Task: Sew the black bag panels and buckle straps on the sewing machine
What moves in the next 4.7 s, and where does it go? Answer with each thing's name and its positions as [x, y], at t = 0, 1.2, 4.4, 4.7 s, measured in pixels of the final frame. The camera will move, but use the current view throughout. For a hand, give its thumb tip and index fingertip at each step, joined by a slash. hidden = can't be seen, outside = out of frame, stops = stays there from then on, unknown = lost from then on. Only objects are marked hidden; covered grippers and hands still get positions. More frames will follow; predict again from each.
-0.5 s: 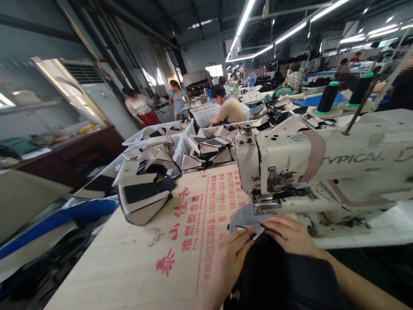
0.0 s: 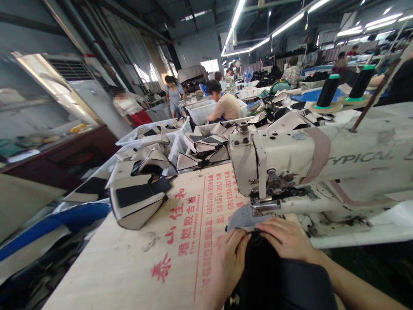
black and beige bag with buckle: [271, 276] [262, 284] [218, 265] [217, 260]
left hand: [246, 240]/[250, 241] [246, 237]/[249, 231] [262, 207]/[242, 212] [253, 204]/[244, 212]
right hand: [265, 236]/[257, 229] [262, 237]/[257, 237] [259, 209]/[254, 211] [255, 211]/[251, 212]

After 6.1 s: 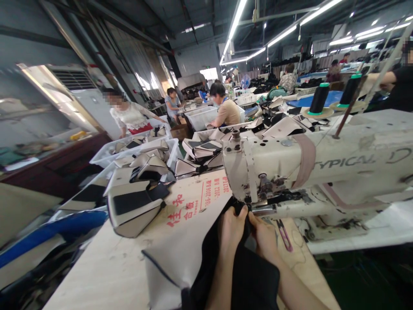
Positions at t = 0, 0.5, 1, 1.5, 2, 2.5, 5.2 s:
right hand: [249, 214]/[243, 215] [388, 211]/[393, 193] [403, 216]/[396, 201] [252, 221]/[258, 235] [250, 213]/[252, 227] [291, 237]/[294, 228] unknown

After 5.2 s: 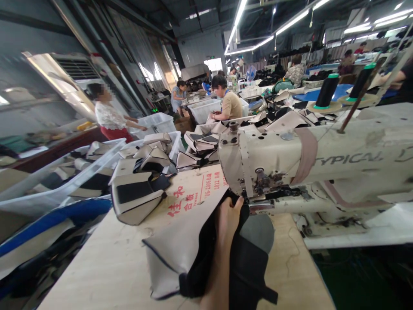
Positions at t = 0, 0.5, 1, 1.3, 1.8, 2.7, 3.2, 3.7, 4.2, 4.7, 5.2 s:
black and beige bag with buckle: [206, 252] [209, 250] [204, 248] [201, 246] [207, 245] [211, 254] [210, 251] [212, 243] [213, 244] [213, 245] [211, 250]
pink thread snips: hidden [263, 220] [259, 222] [256, 223] [253, 214] [270, 222] [260, 212] [256, 210] stops
left hand: [242, 198]/[235, 211] [242, 208]/[238, 211] [242, 219]/[241, 209] [241, 216]/[238, 214] [238, 217]/[236, 205] [241, 227]/[245, 210] [242, 222]/[246, 211] [241, 220]/[246, 209] stops

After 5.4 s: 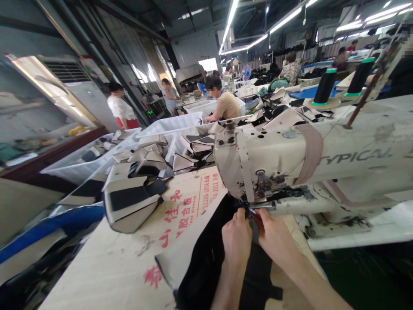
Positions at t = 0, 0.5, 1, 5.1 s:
black and beige bag with buckle: [212, 258] [211, 257] [210, 252] [204, 248]
left hand: [243, 221]/[246, 214] [241, 220]/[244, 212] [240, 216]/[243, 211] [231, 223]/[226, 205]

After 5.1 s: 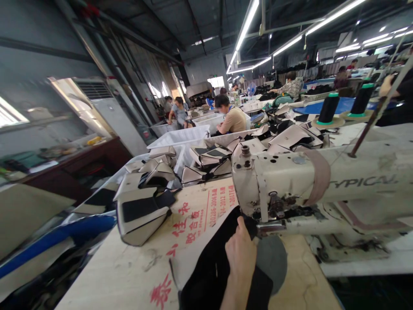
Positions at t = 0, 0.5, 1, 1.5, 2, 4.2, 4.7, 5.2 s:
black and beige bag with buckle: [216, 265] [168, 298] outside outside [168, 295] hidden [199, 161] [199, 161]
pink thread snips: hidden hidden [254, 249] hidden hidden hidden [305, 261] [293, 262]
left hand: [242, 240]/[237, 221] [205, 282]/[208, 260] [213, 267]/[215, 253] [167, 300]/[175, 275] [190, 256]/[189, 265] unknown

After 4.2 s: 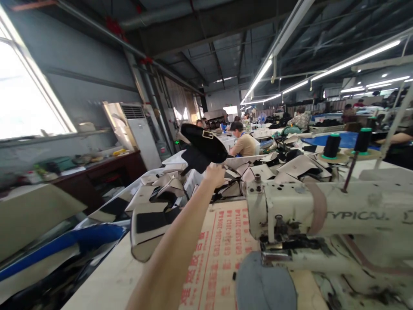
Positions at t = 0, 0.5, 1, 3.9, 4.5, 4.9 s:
pink thread snips: hidden [316, 295] [303, 295] stops
right hand: [286, 303]/[272, 279] [319, 309]/[311, 288] [273, 292]/[267, 273] unknown

